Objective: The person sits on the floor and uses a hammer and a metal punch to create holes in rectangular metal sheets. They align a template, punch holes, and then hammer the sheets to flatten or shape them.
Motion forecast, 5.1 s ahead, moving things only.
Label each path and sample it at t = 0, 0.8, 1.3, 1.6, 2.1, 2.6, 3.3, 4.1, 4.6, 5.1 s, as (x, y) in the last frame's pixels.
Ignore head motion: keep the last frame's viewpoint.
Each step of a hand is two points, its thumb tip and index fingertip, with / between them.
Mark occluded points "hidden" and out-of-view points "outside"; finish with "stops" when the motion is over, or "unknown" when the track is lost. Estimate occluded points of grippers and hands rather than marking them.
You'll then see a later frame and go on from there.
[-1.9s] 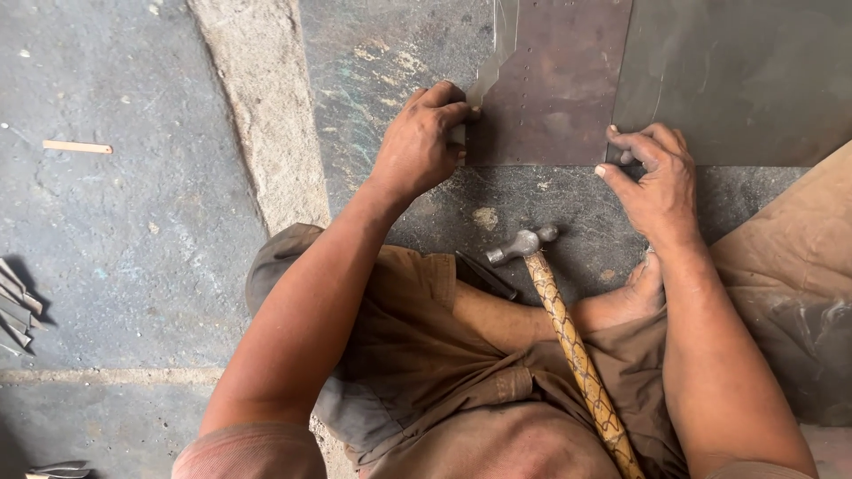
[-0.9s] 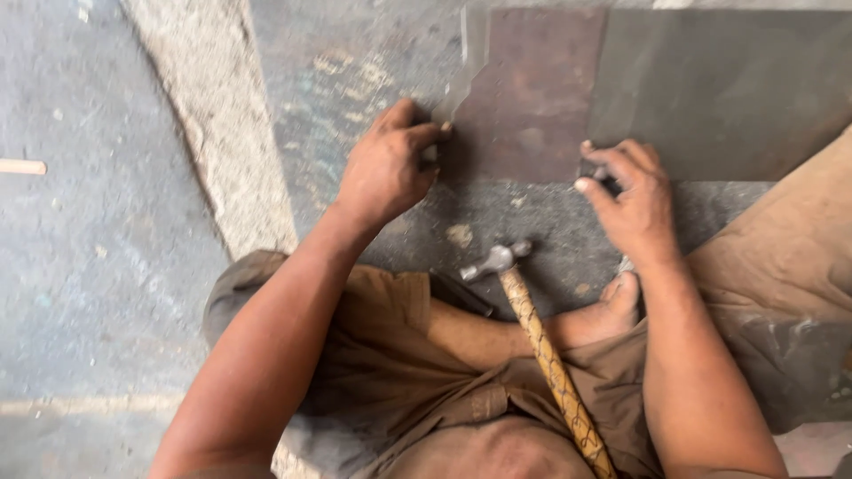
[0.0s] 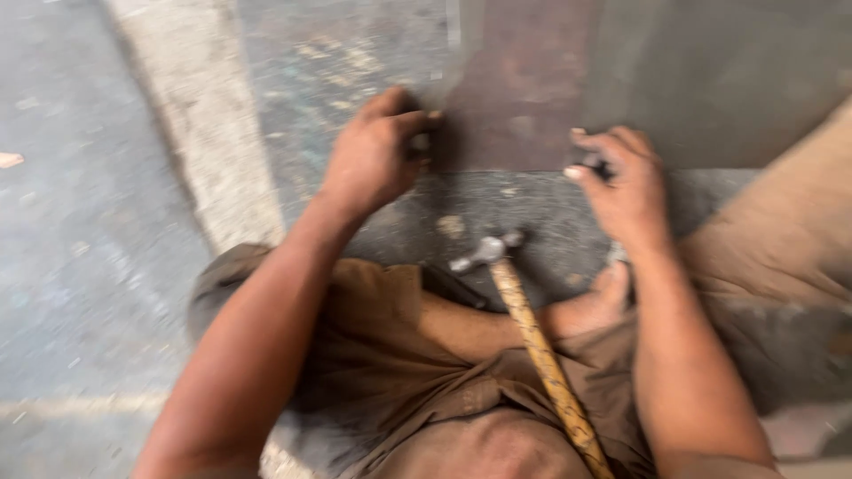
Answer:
ball-peen hammer with yellow patterned handle: (532, 341) (532, 341) (556, 360) (553, 365) (540, 369) (546, 330) (580, 337) (580, 334) (627, 309) (827, 389)
dark steel punch: (453, 286) (453, 286) (453, 286) (453, 286) (453, 286) (453, 286) (455, 238) (458, 162) (468, 170) (472, 161)
small purplish template plate with holes: (516, 82) (541, 93) (519, 149) (514, 149) (518, 122) (525, 152) stops
left hand: (416, 153)/(432, 117) (446, 167)/(439, 128) (444, 154)/(432, 150) (442, 126)/(445, 135) (450, 141)/(442, 133) (444, 124)/(423, 111) (441, 267)/(445, 258) (475, 157)/(458, 149) (479, 160)/(470, 149) (487, 157)/(471, 139)
right hand: (568, 174)/(574, 138) (585, 170)/(584, 139) (547, 389)/(569, 354) (567, 444)/(572, 388) (536, 455)/(561, 393) (543, 383)/(558, 317) (597, 383)/(580, 330) (583, 383)/(574, 321) (616, 405)/(657, 336) (726, 453)/(845, 412)

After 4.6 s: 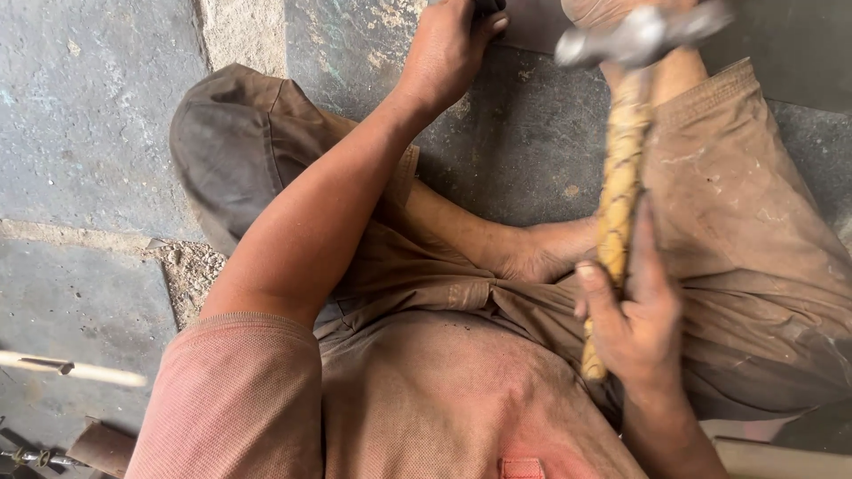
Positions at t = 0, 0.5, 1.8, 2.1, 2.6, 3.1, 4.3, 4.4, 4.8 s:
ball-peen hammer with yellow patterned handle: (618, 186) (806, 217) (632, 123) (630, 126) (772, 146) outside (751, 53) (838, 81) (614, 37)
dark steel punch: (487, 7) outside outside outside outside outside outside outside outside
left hand: (500, 17)/(493, 4) (509, 14)/outside outside outside outside outside outside outside outside
right hand: (586, 267)/(643, 198) (689, 277)/(823, 211) (603, 195)/(657, 134) (600, 197)/(653, 139) (666, 225)/(756, 160) (751, 216)/(795, 180) (675, 158)/(737, 85) (710, 170)/(754, 124) (618, 122)/(674, 47)

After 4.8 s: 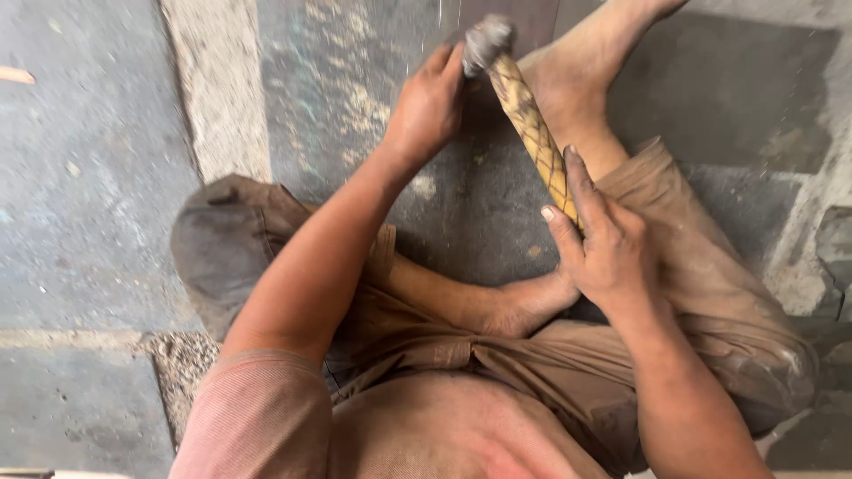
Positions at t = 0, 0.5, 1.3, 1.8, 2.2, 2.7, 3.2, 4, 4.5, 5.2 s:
ball-peen hammer with yellow patterned handle: (539, 140) (615, 144) (542, 131) (594, 132) (716, 152) (558, 98) (668, 98) (583, 84) (706, 99) (557, 91)
dark steel punch: (470, 67) (442, 34) (470, 58) (450, 20) (452, 21) (452, 21) (448, 13) outside outside outside
left hand: (468, 78)/(464, 45) (454, 47)/(445, 42) (468, 67)/(461, 36) (461, 32)/(448, 19) (463, 36)/(451, 15) (457, 31)/(449, 20) (459, 25)/(447, 13) outside (466, 4)/outside (459, 8)/outside
right hand: (553, 209)/(585, 151) (581, 212)/(623, 150) (547, 204)/(576, 144) (571, 214)/(615, 153) (638, 237)/(662, 194) (553, 173)/(589, 112) (603, 187)/(641, 125) (570, 170)/(610, 106) (619, 176)/(651, 117) (556, 142)/(589, 81)

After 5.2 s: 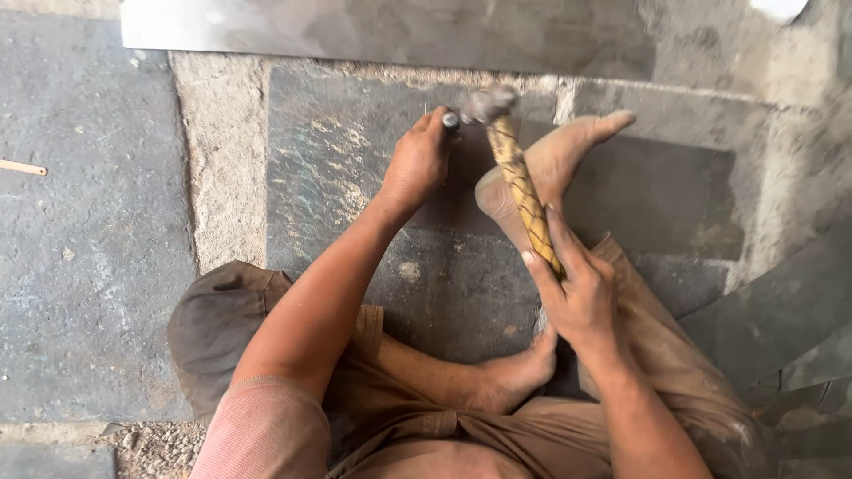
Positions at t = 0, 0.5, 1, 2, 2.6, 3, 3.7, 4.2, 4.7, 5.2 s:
ball-peen hammer with yellow patterned handle: (526, 200) (666, 193) (751, 269) (467, 394) (445, 414) (478, 414) stops
dark steel punch: (450, 124) (429, 86) (437, 85) (482, 211) (296, 191) (334, 167) (389, 199) (392, 162) (390, 143) (317, 176)
small purplish template plate with holes: (463, 173) (463, 173) (463, 173) (466, 175) (327, 178) (252, 203) (250, 193) stops
long dark grey metal sheet: (599, 189) (599, 189) (599, 189) (599, 189) (599, 189) (599, 189) (599, 189) (547, 182) (499, 179) (515, 184)
left hand: (443, 131)/(446, 115) (444, 92)/(430, 93) (450, 95)/(436, 91) (492, 225)/(480, 210) (322, 207)/(312, 182) (344, 172)/(337, 161) (408, 213)/(378, 203) (406, 175)/(387, 158) (400, 147)/(392, 120) (342, 180)/(313, 180)
right hand: (530, 247)/(553, 202) (604, 267)/(622, 233) (676, 278)/(688, 262) outside/(477, 429) outside (702, 351)/(738, 337) (656, 295)/(674, 282) (500, 257)/(541, 216) (467, 251)/(493, 215) (461, 246)/(481, 201)

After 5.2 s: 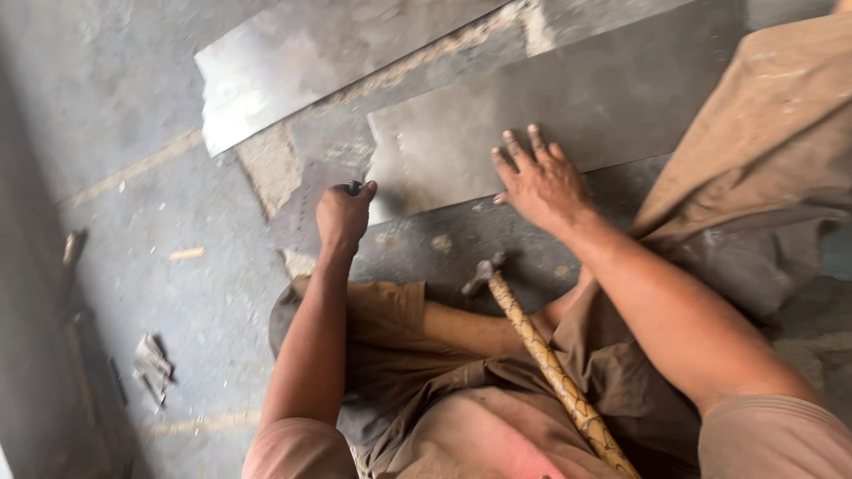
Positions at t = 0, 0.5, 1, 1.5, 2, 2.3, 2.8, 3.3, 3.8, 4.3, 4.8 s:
ball-peen hammer with yellow patterned handle: (549, 366) (549, 366) (549, 366) (549, 366) (549, 366) (549, 366) (549, 366) (549, 366) (518, 245) (492, 137) (418, 121)
dark steel punch: (355, 189) (336, 191) (338, 187) (373, 210) (364, 212) (292, 210) (240, 219) (361, 184) hidden hidden hidden
long dark grey metal sheet: (546, 117) (530, 127) (529, 119) (508, 128) (497, 127) (460, 99) (424, 154) (482, 81) (499, 70) stops
left hand: (373, 184)/(357, 193) (365, 180)/(358, 197) (366, 177)/(361, 197) (341, 189)/(360, 175) (333, 189)/(353, 183) (295, 184)/(309, 184) (263, 201)/(257, 186) (359, 188)/(361, 173) (414, 193)/(405, 165) (419, 179)/(390, 141) (412, 179)/(401, 158)
right hand: (497, 201)/(502, 150) (493, 192)/(489, 155) (498, 185)/(489, 153) (497, 192)/(512, 128) (504, 177)/(515, 125) (626, 80)/(686, 29) (652, 83)/(696, 70) (561, 222)/(582, 201) (526, 266)/(524, 205) (507, 182)/(512, 156) (458, 147)/(457, 105)

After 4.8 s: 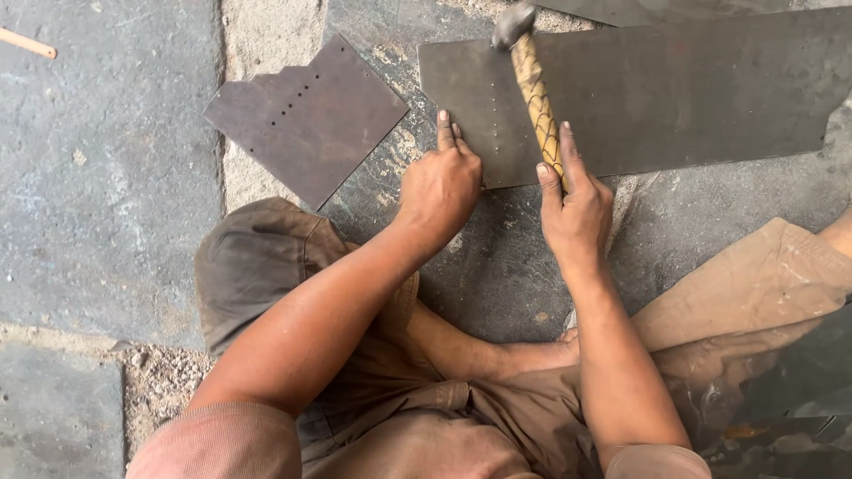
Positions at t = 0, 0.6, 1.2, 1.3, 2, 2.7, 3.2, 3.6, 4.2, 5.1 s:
ball-peen hammer with yellow patterned handle: (543, 120) (540, 156) (546, 169) (534, 171) (544, 186) (548, 202) (552, 235) (559, 210) (565, 199) (608, 204)
dark steel punch: hidden hidden hidden hidden hidden hidden hidden hidden (423, 90) (456, 119)
left hand: (452, 154)/(448, 118) (451, 155)/(448, 120) (448, 174)/(442, 128) (448, 167)/(444, 118) (445, 159)/(439, 109) (447, 165)/(435, 108) (449, 161)/(439, 107) (451, 144)/(438, 104) (451, 82)/(452, 102) (470, 127)/(464, 120)
right hand: (544, 166)/(572, 122) (543, 201)/(565, 160) (546, 212)/(569, 174) (541, 214)/(562, 177) (542, 231)/(564, 195) (550, 242)/(568, 208) (558, 260)/(573, 229) (563, 244)/(577, 217) (563, 233)/(576, 239) (606, 252)/(592, 252)

